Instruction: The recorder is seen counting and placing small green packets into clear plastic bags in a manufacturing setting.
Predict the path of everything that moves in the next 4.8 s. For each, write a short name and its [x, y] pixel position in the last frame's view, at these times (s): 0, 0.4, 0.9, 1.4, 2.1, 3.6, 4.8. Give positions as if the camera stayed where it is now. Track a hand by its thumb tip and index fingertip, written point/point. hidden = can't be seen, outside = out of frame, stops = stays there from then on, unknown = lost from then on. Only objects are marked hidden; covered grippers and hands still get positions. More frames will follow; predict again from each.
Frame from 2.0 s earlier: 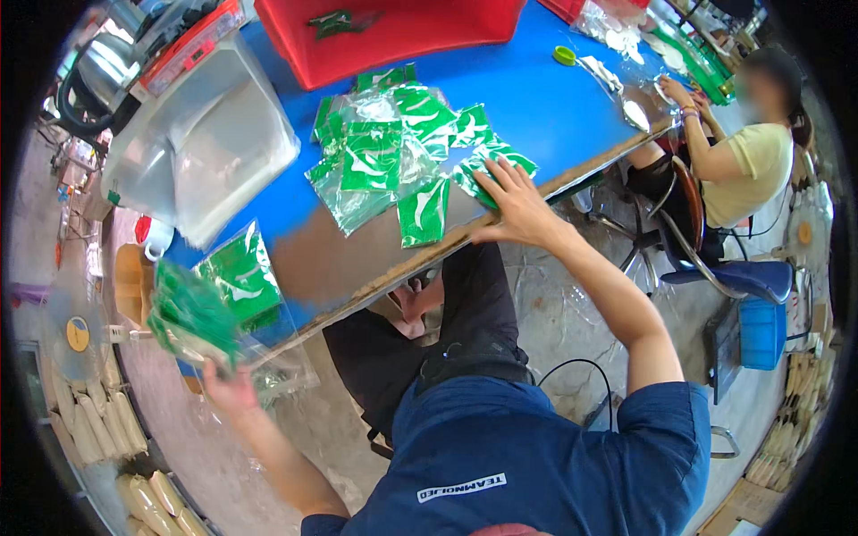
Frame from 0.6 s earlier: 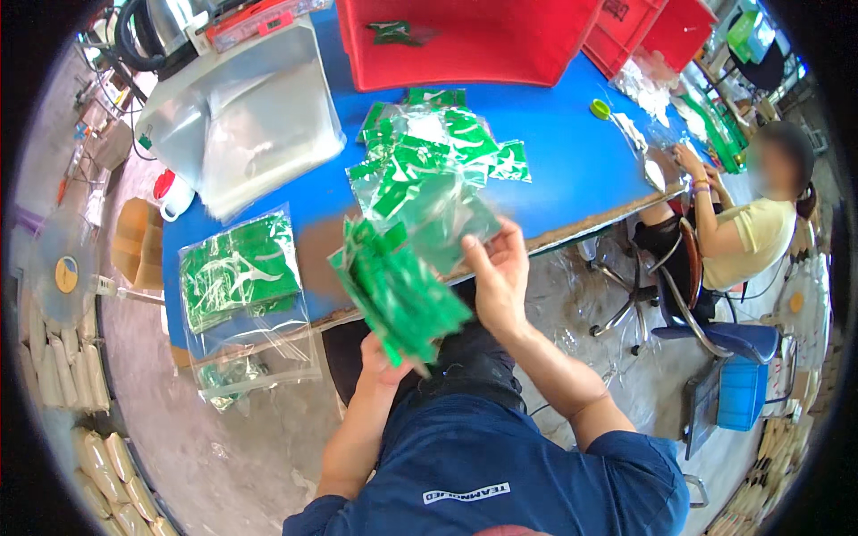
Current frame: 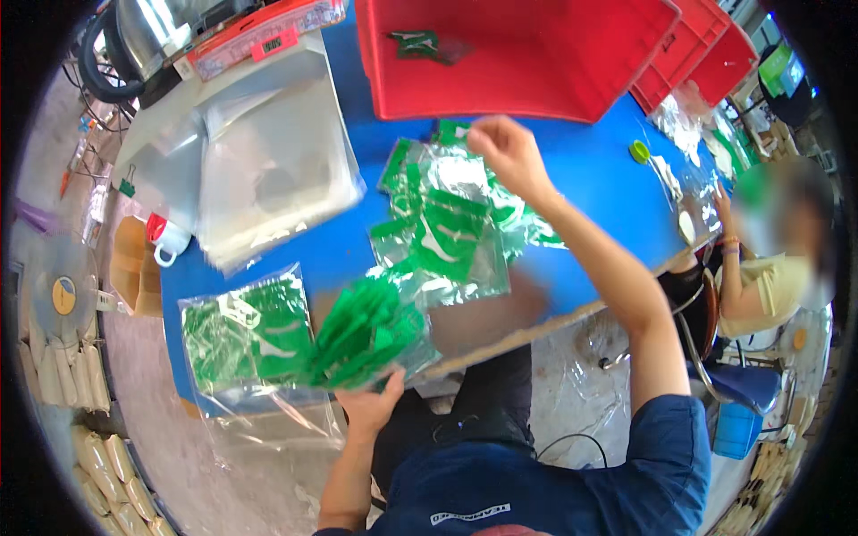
stack of green packets: [369, 335] [378, 372] [366, 344] [342, 308] [379, 362] [375, 378] [349, 385]
small bunch of green packets: [420, 46] [420, 46] [410, 64] [459, 159] hidden hidden hidden
left hand: [402, 377]/[378, 355] [410, 390]/[401, 367] [405, 370]/[394, 355] [371, 348]/[339, 331] [396, 396]/[383, 365] [353, 426]/[372, 396] [339, 428]/[356, 382]
right hand: [467, 136]/[472, 134] [413, 55]/[434, 28] [446, 69]/[451, 73] [482, 157]/[464, 162] [510, 287]/[531, 249] [458, 214]/[472, 204] [433, 290]/[436, 283]

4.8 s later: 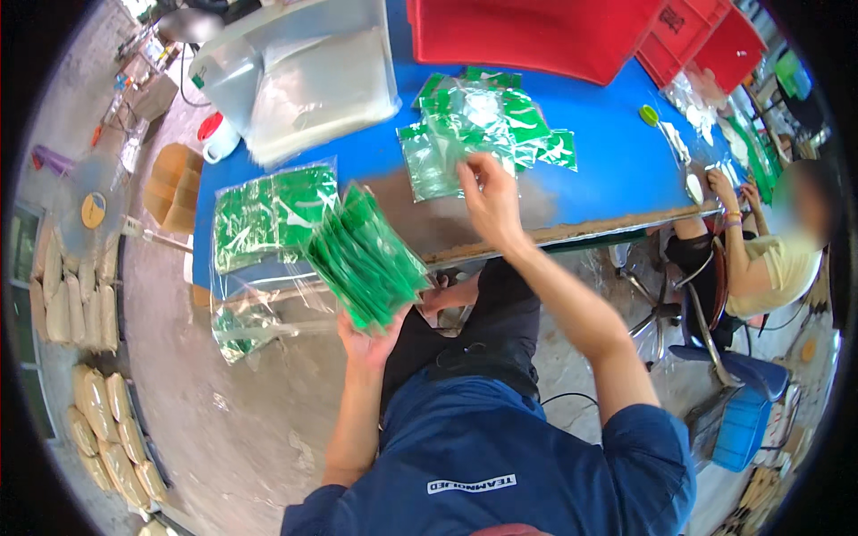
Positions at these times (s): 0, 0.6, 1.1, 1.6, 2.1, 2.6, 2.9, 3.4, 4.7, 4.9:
stack of green packets: [366, 259] [370, 284] [384, 283] [419, 207] [400, 196] [395, 196] [396, 176] [404, 198] [422, 268] [416, 287]
left hand: [347, 298]/[373, 262] [345, 323]/[363, 296] [368, 323]/[376, 297] [423, 237]/[391, 177] [418, 232]/[363, 156] [410, 227]/[366, 164] [402, 212]/[362, 171] [409, 241]/[348, 172] [363, 256]/[369, 232] [365, 265]/[361, 246]
right hand: [455, 180]/[458, 177] [431, 250]/[424, 215] [468, 197]/[478, 166] [434, 239]/[443, 171] [416, 235]/[433, 160] [407, 228]/[425, 153] [403, 215]/[430, 153] [425, 223]/[430, 159] [420, 285]/[410, 238] [408, 309]/[398, 258]

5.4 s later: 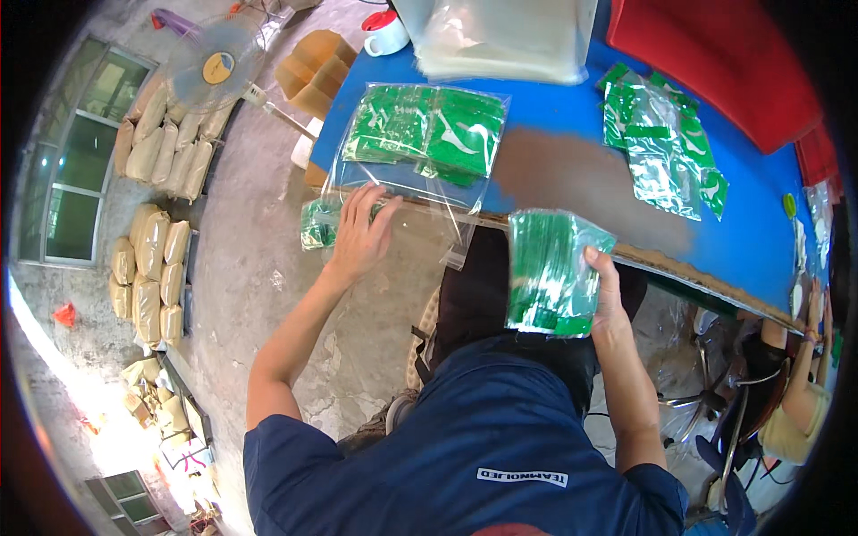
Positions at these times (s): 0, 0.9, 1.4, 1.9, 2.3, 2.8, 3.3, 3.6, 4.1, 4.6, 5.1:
stack of green packets: [554, 272] [586, 219] [549, 248] [589, 232] [537, 215] [529, 224] [497, 156] hidden hidden hidden hidden
clear plastic bag of green packets: [418, 154] [471, 157] [466, 159] [466, 152] [472, 148] [464, 147] [483, 134] [460, 144] [491, 175] [514, 188] [529, 193]
left hand: [384, 223]/[396, 197] [511, 175]/[508, 164] [502, 172]/[499, 168] [511, 169]/[506, 165] [497, 157]/[494, 154] [509, 174]/[507, 169] [510, 154]/[511, 148] [524, 159]/[519, 153] [420, 152]/[414, 136] [463, 185]/[434, 162] [480, 175]/[450, 147]
right hand: [589, 248]/[558, 241] [595, 197]/[590, 185] [555, 216]/[548, 213] [597, 200]/[584, 203] [542, 188]/[534, 192] [528, 185]/[517, 184] [441, 146]/[432, 159] [546, 156]/[492, 149] [483, 163]/[467, 158] [512, 176]/[508, 192] [542, 174]/[538, 207]

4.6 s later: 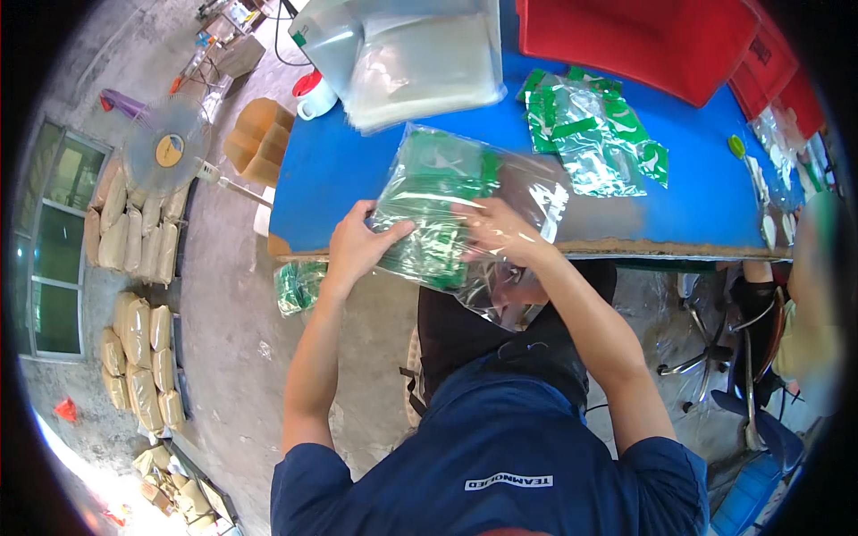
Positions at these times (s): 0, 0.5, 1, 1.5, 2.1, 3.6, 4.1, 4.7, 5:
clear plastic bag of green packets: [459, 217] [474, 218] [468, 209] [466, 210] [472, 203] [464, 195] [434, 199] [365, 186] [365, 186]
stack of green packets: hidden hidden hidden hidden hidden hidden hidden [554, 194] [485, 245]
left hand: [410, 226]/[380, 210] [423, 214]/[392, 193] [426, 161]/[426, 150] [428, 157]/[418, 139] [426, 153]/[419, 134] [442, 180]/[433, 134] [435, 216]/[423, 164] [481, 276]/[487, 288] [494, 261]/[503, 259]
right hand: [452, 208]/[454, 222] [480, 198]/[485, 229] [519, 159]/[513, 169] [501, 204]/[507, 176] [511, 181]/[516, 164] [456, 309]/[450, 301] [556, 140]/[584, 111] [545, 219]/[561, 182] [531, 263]/[536, 226]

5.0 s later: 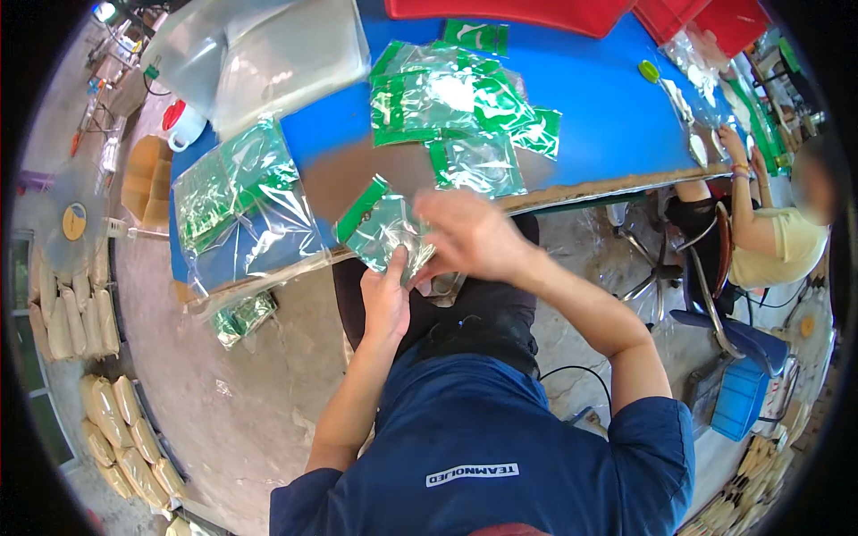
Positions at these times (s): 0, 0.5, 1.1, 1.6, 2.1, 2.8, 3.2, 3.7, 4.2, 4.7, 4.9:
stack of green packets: [383, 230] [384, 234] [386, 250] [339, 283] [387, 231] [391, 255] [400, 238] [405, 253] [433, 242] [372, 257] [359, 268]
green packet: [539, 131] [539, 131] [539, 131] [539, 131] [539, 131] [539, 131] [539, 131] [528, 149] [449, 244] hidden hidden
green packet: hidden hidden hidden hidden hidden hidden hidden hidden [410, 123] [401, 119] [388, 126]
left hand: [396, 246]/[407, 240] [373, 248]/[400, 235] [390, 264]/[394, 247] [360, 300]/[344, 278] [397, 255]/[389, 234] [401, 285]/[393, 255] [401, 270]/[400, 248] [406, 284]/[405, 256] [412, 257]/[431, 244] [378, 285]/[378, 260] [367, 295]/[365, 267]
right hand: [435, 239]/[432, 199] [453, 192]/[453, 181] [418, 228]/[409, 190] [404, 248]/[397, 213] [483, 119]/[502, 103] [463, 161]/[473, 121] [475, 148]/[481, 117] [523, 201]/[536, 161] [468, 255]/[468, 240] [411, 153]/[412, 112] [375, 204]/[378, 149]

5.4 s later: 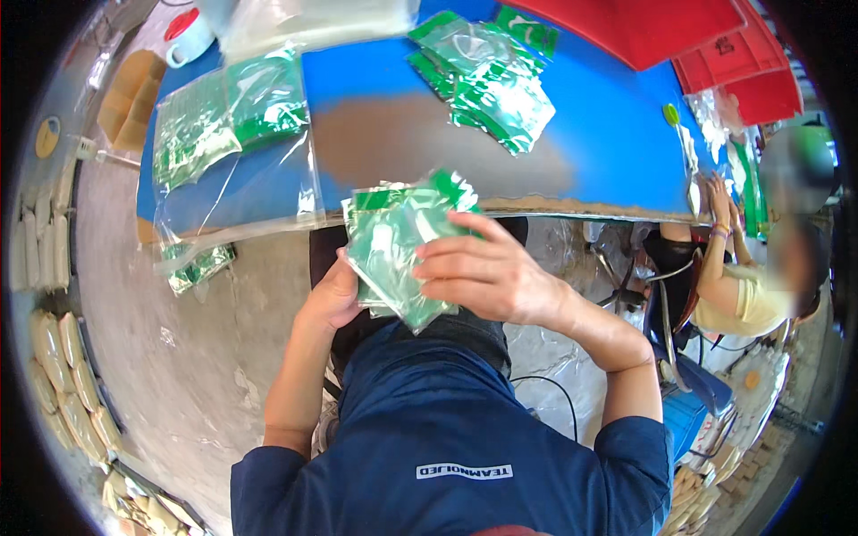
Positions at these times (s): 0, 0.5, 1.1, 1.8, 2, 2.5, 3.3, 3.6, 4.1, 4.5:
stack of green packets: [395, 252] [416, 259] [376, 220] [391, 230] [388, 252] [420, 266] [372, 207] [372, 234] [380, 208] [355, 232]
green packet: hidden hidden hidden [484, 101] [469, 156] hidden hidden hidden hidden hidden
green packet: hidden hidden hidden hidden hidden hidden hidden hidden [492, 106] [444, 187]
left hand: [351, 242]/[389, 239] [407, 293]/[414, 252] [378, 253]/[376, 225] [392, 258]/[392, 232] [386, 290]/[379, 256] [381, 290]/[394, 256] [362, 240]/[371, 217] [355, 277]/[370, 244] [382, 246]/[379, 216] [347, 274]/[350, 238]
right hand: [463, 285]/[438, 279] [473, 223]/[464, 204] [490, 164]/[495, 137] [460, 178]/[476, 126] [456, 235]/[445, 187] [468, 197]/[450, 176] [462, 141]/[474, 114] [441, 173]/[456, 126] [438, 158]/[437, 147] [442, 245]/[436, 210]

